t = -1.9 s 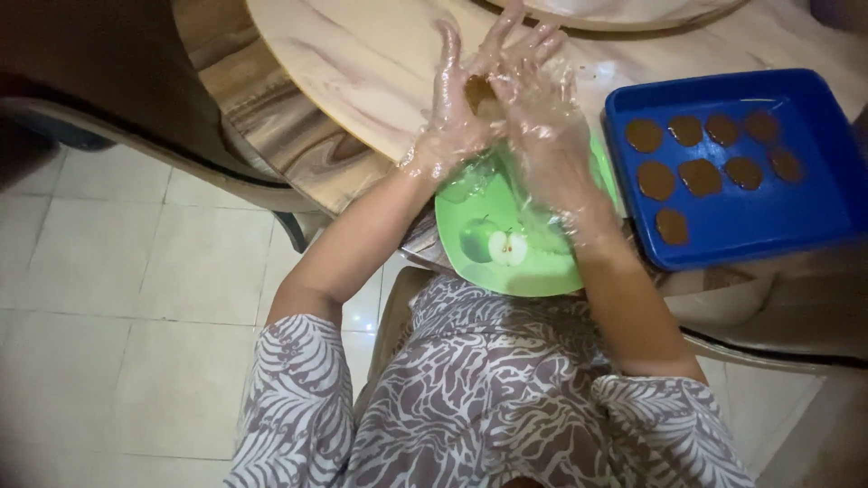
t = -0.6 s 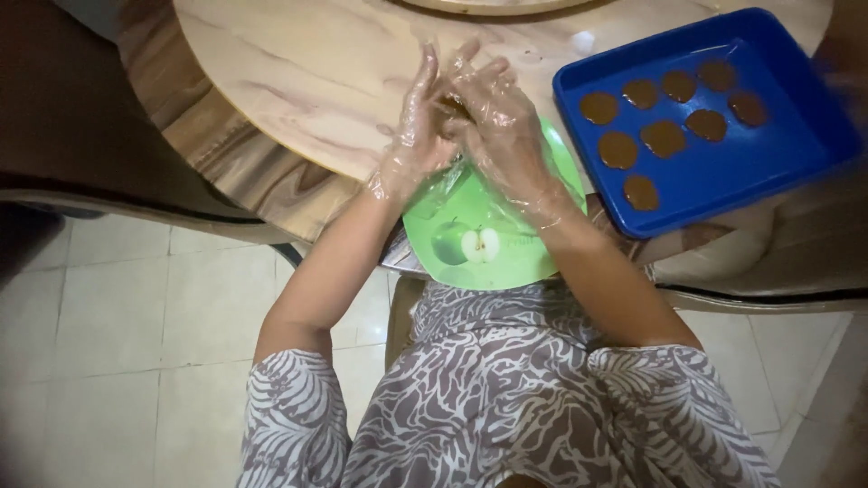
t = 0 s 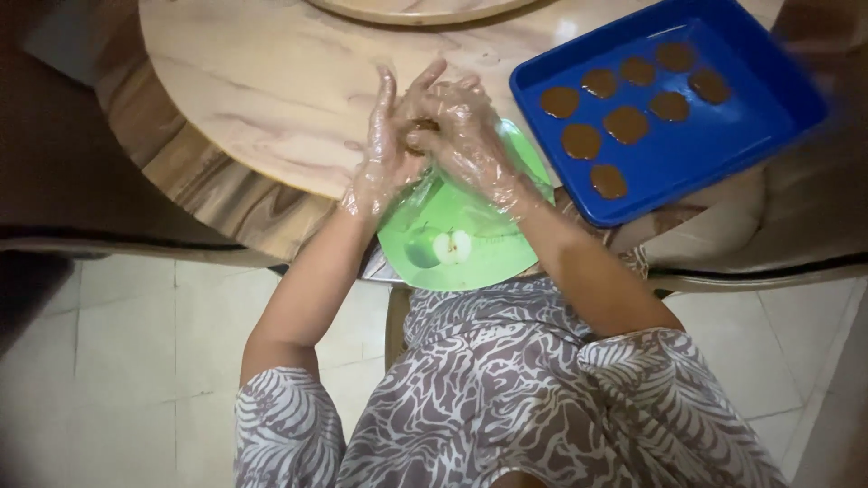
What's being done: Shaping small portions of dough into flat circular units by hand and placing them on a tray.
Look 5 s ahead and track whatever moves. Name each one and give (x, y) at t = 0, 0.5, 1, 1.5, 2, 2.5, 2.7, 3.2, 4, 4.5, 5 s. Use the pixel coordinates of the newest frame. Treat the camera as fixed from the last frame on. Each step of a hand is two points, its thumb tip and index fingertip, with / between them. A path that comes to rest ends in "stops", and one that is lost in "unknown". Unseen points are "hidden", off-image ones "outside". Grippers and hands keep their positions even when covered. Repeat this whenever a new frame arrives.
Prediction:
left hand: (382, 68)/(447, 59) (360, 61)/(430, 40) (346, 69)/(413, 42) (324, 73)/(394, 34) (337, 75)/(407, 38) (352, 80)/(410, 58) (352, 83)/(411, 61) (351, 80)/(419, 59) (346, 77)/(422, 44) (352, 76)/(430, 48) (370, 76)/(447, 59)
right hand: (414, 121)/(411, 125) (378, 98)/(417, 71) (402, 134)/(398, 108) (390, 161)/(367, 122) (388, 160)/(363, 121) (403, 142)/(400, 130) (407, 149)/(399, 136) (414, 124)/(406, 115) (417, 112)/(410, 107) (392, 128)/(400, 109) (411, 112)/(408, 108)

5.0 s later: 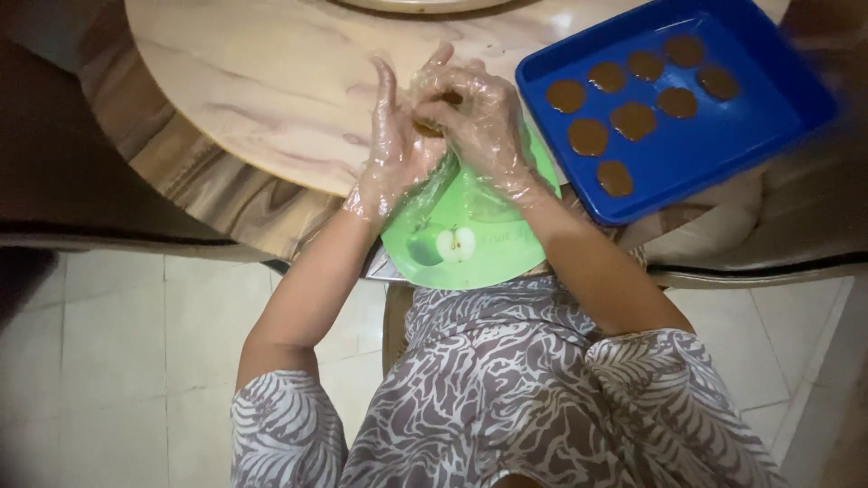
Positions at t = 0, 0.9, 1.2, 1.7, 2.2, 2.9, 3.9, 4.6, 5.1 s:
brown dough portion: (433, 119) (428, 112) (427, 118) (425, 116) (423, 120) (439, 91) (440, 102) (436, 93) (440, 91)
left hand: (373, 63)/(452, 46) (379, 60)/(450, 52) (382, 64)/(448, 53) (370, 66)/(446, 57) (373, 66)/(448, 59) (423, 77)/(458, 52) (425, 79)/(446, 73) (378, 62)/(439, 35) (383, 70)/(410, 56)
right hand: (417, 101)/(415, 97) (424, 114)/(421, 100) (419, 120)/(417, 115) (403, 133)/(390, 111) (420, 96)/(404, 91) (433, 90)/(428, 76) (445, 82)/(442, 80) (447, 92)/(448, 74) (450, 72)/(433, 64)

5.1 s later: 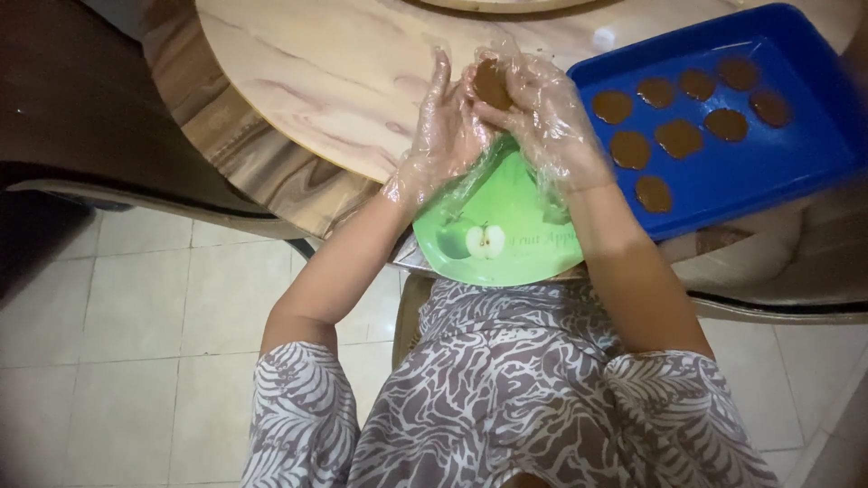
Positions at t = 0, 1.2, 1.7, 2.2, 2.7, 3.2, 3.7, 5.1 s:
brown dough portion: (492, 85) (465, 135) (456, 132) (453, 132) (460, 126) (460, 124) (475, 127) (486, 112)
left hand: (439, 59)/(463, 49) (426, 58)/(505, 52) (415, 55)/(498, 41) (415, 56)/(500, 40) (423, 59)/(501, 49) (422, 60)/(498, 49) (427, 60)/(501, 54) (431, 61)/(506, 49)
right hand: (509, 65)/(490, 57) (466, 95)/(464, 93) (476, 124)/(468, 92) (456, 129)/(448, 98) (456, 143)/(453, 101) (453, 136)/(446, 91) (454, 140)/(454, 123) (466, 118)/(474, 109)

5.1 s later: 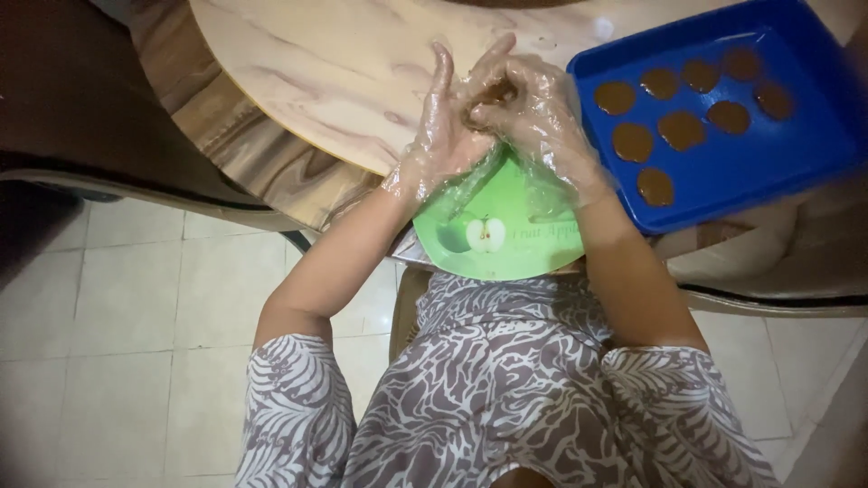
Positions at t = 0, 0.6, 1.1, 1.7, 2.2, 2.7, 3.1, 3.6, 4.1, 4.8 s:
left hand: (432, 47)/(509, 34) (425, 46)/(506, 34) (429, 40)/(510, 29) (432, 47)/(505, 40) (431, 49)/(509, 41) (433, 40)/(508, 43) (434, 48)/(486, 50) (439, 42)/(517, 41) (442, 40)/(516, 42) (452, 42)/(511, 52)
right hand: (469, 107)/(477, 96) (457, 118)/(456, 74) (493, 61)/(478, 84) (458, 114)/(461, 81) (465, 100)/(463, 102) (487, 63)/(481, 84) (490, 68)/(475, 62) (485, 78)/(480, 66) (481, 84)/(485, 66) (486, 63)/(484, 56)

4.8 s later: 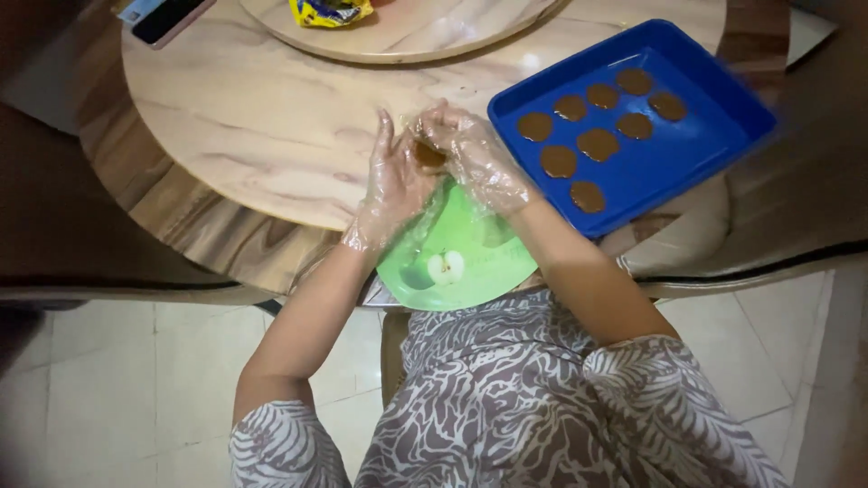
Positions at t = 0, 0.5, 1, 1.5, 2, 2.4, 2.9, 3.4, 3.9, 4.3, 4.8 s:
brown dough portion: (429, 153) (432, 153) (423, 155) (441, 107) (420, 138) (427, 141) (428, 132) (420, 136) (429, 143) stops
left hand: (383, 112)/(437, 111) (380, 84)/(437, 86) (390, 65)/(445, 77) (400, 89)/(462, 95) (388, 90)/(454, 86) (388, 91)/(450, 89) stops
right hand: (413, 125)/(411, 120) (416, 115)/(412, 117) (435, 104)/(418, 115) (435, 110)/(425, 98) (420, 137)/(411, 115) (425, 132)/(420, 134) (426, 120)/(419, 113) (425, 135)/(412, 112) (424, 142)/(421, 135) (421, 142)/(412, 123) (418, 125)/(415, 120)

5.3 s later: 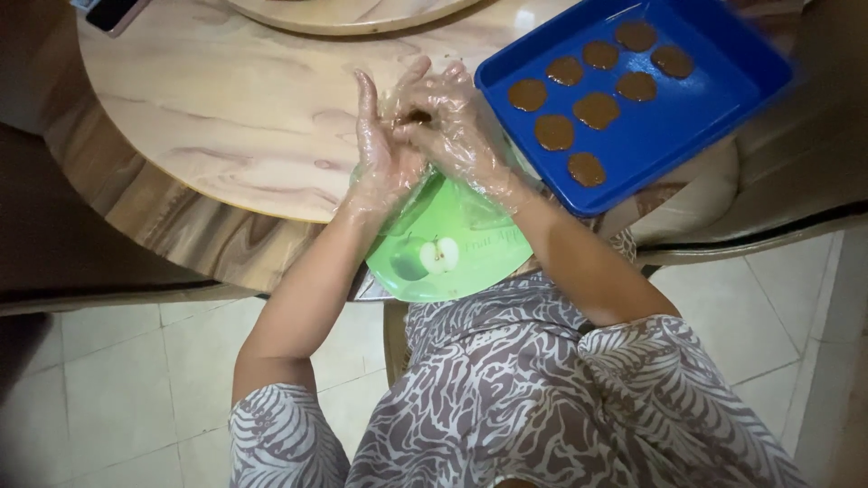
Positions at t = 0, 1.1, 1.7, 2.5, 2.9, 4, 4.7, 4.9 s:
brown dough portion: (415, 121) (398, 135) (399, 122) (399, 125) (405, 124) (415, 110) stops
left hand: (355, 75)/(429, 61) (351, 81)/(425, 62) (347, 80)/(432, 75) (354, 83)/(426, 64) (355, 80)/(426, 63) (355, 82)/(425, 69) (356, 84)/(430, 83) (359, 82)/(428, 69)
right hand: (403, 129)/(391, 122) (397, 128)/(387, 113) (398, 113)/(393, 100) (395, 106)/(397, 118) (399, 109)/(395, 112) (417, 92)/(410, 80) (428, 78)/(406, 78) (420, 86)/(411, 79)

